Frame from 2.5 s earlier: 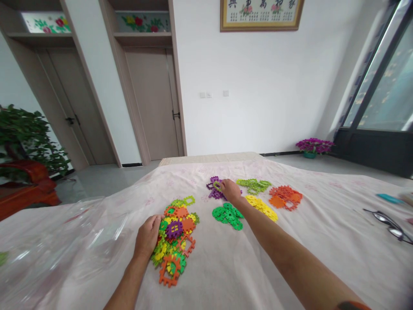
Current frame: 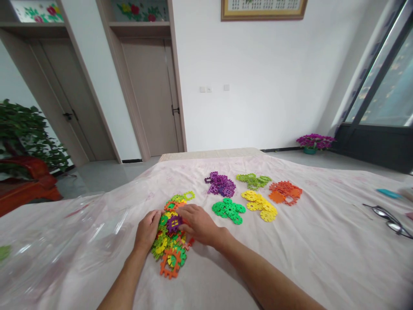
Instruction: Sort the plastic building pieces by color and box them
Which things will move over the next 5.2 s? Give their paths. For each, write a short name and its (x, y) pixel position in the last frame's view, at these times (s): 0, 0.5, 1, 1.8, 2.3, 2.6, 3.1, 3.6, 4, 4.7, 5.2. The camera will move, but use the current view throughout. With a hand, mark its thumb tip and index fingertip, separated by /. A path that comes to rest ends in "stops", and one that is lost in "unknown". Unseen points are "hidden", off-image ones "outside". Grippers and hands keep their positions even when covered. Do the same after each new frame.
purple square lattice piece: (175, 224) (190, 205) (208, 192) stops
solid orange toothed piece: (188, 219) (188, 219) (188, 219) (208, 195) (277, 190) hidden hidden hidden hidden hidden hidden
yellow gear disc: hidden hidden hidden (190, 223) (190, 223) (190, 223) (189, 224) (194, 223) (225, 199) hidden hidden
right hand: (180, 228)/(174, 214) (197, 203)/(194, 206) (207, 203)/(203, 197) (213, 194)/(211, 198) (265, 186)/(270, 186) (232, 187)/(232, 183) (191, 231)/(190, 221) (197, 221)/(195, 218) (228, 195)/(223, 195) (209, 209)/(205, 206) (200, 220)/(198, 217)

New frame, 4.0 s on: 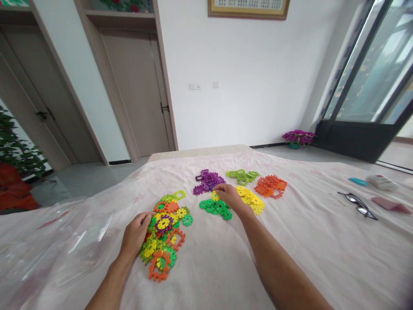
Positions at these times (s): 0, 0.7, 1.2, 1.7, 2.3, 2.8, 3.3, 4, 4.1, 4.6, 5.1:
green gear disc: (188, 220) (188, 220) (187, 220) (210, 199) hidden hidden hidden hidden hidden hidden hidden
yellow gear disc: (182, 213) (182, 213) (182, 213) (182, 213) (181, 215) (187, 216) (186, 215) (187, 216) (187, 216) (187, 214) (235, 188)
right hand: (218, 192)/(213, 192) (199, 207)/(195, 204) (190, 219)/(189, 215) (209, 197)/(207, 200) (182, 223)/(181, 211) (188, 224)/(188, 213) (188, 223)/(188, 215) (187, 222)/(188, 212) (186, 222)/(189, 211) (192, 209)/(190, 209) (234, 187)/(231, 188)

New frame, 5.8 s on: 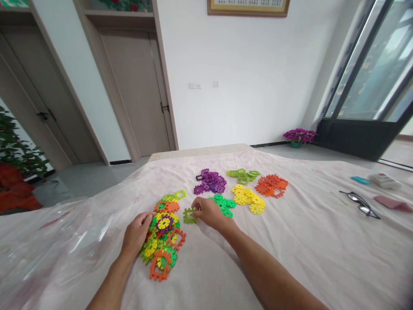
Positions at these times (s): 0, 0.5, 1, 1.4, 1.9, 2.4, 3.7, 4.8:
lime green square lattice piece: (190, 215) (241, 181) hidden hidden hidden hidden hidden hidden
orange toothed frame piece: (177, 239) (177, 239) (177, 239) (179, 229) (182, 219) (193, 210) hidden hidden
orange toothed frame piece: (160, 265) (160, 265) (160, 265) (166, 247) (182, 221) (192, 213) stops
yellow gear disc: (164, 223) (164, 223) (164, 223) (166, 216) (174, 205) stops
purple toothed square piece: (165, 226) (165, 226) (165, 226) (167, 218) (174, 207) stops
right hand: (194, 214)/(193, 207) (234, 181)/(236, 177) (170, 248)/(167, 220) (161, 265)/(155, 242) (178, 233)/(178, 208) (195, 198)/(191, 198) (194, 225)/(193, 215) (191, 218)/(189, 203)

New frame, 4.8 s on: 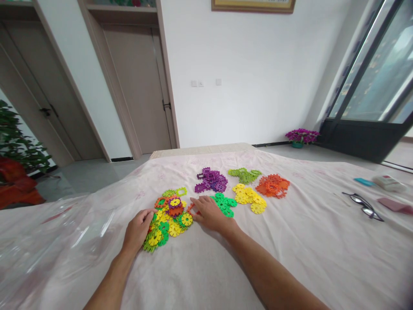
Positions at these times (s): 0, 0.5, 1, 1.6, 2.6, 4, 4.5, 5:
orange toothed frame piece: (193, 208) (214, 190) (265, 184) hidden hidden hidden hidden hidden
yellow gear disc: (187, 219) (187, 219) (187, 219) (187, 220) (223, 191) hidden hidden hidden
green gear disc: hidden hidden hidden hidden (184, 220) (193, 209) hidden hidden
right hand: (193, 216)/(191, 201) (214, 189)/(215, 190) (264, 180)/(274, 175) (187, 224)/(187, 212) (223, 187)/(221, 188) (195, 205)/(192, 207) (192, 212)/(191, 205) (187, 218)/(187, 220)

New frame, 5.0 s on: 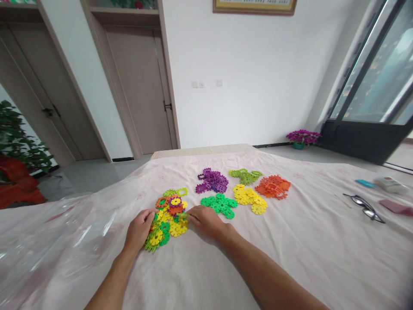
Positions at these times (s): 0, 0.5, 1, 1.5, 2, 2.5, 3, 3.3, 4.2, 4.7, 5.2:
lime green square lattice piece: (184, 215) (221, 179) (245, 179) stops
yellow gear disc: (176, 201) (176, 201) (176, 201) (176, 201) (181, 200) (183, 208) (185, 209) (196, 201) hidden hidden hidden
purple toothed square piece: (176, 203) (176, 203) (176, 203) (176, 203) (182, 204) (183, 213) (183, 213) (187, 208) (186, 207) (194, 197) (204, 184)
left hand: (154, 213)/(157, 210) (154, 212)/(158, 211) (154, 213)/(158, 210) (160, 213)/(165, 212) (169, 213)/(174, 210) (168, 214)/(172, 211) (188, 232)/(186, 220) (181, 225)/(182, 214) (153, 213)/(155, 213) stops
right hand: (188, 218)/(188, 220) (223, 182)/(222, 187) (210, 194)/(207, 190) (181, 216)/(178, 200) (183, 210)/(180, 200) (186, 210)/(182, 210) (185, 210)/(183, 214) (198, 196)/(195, 196) (189, 210)/(186, 199) (195, 198)/(197, 204) (208, 192)/(207, 186)

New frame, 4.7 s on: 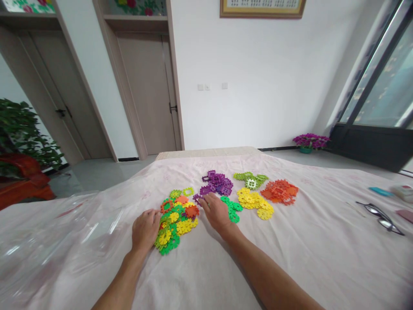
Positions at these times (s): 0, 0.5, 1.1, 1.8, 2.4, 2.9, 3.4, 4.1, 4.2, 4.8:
purple toothed square piece: (199, 199) (208, 186) hidden hidden hidden hidden hidden hidden hidden hidden
solid orange toothed piece: (192, 212) (192, 212) (193, 210) (273, 188) hidden hidden hidden hidden hidden hidden
purple toothed piece: (188, 215) (188, 215) (188, 215) (188, 215) (191, 215) (201, 202) (219, 187) hidden hidden hidden
yellow gear disc: (192, 222) (192, 222) (192, 222) (192, 222) (192, 222) (192, 222) (192, 222) (194, 218) (195, 218) (221, 196)
right hand: (200, 201)/(201, 207) (213, 195)/(211, 188) (193, 212)/(193, 214) (255, 182)/(259, 183) (193, 223)/(190, 209) (200, 205)/(202, 210) (215, 193)/(222, 183) (194, 219)/(194, 223) (196, 216)/(195, 221) (222, 192)/(218, 190)

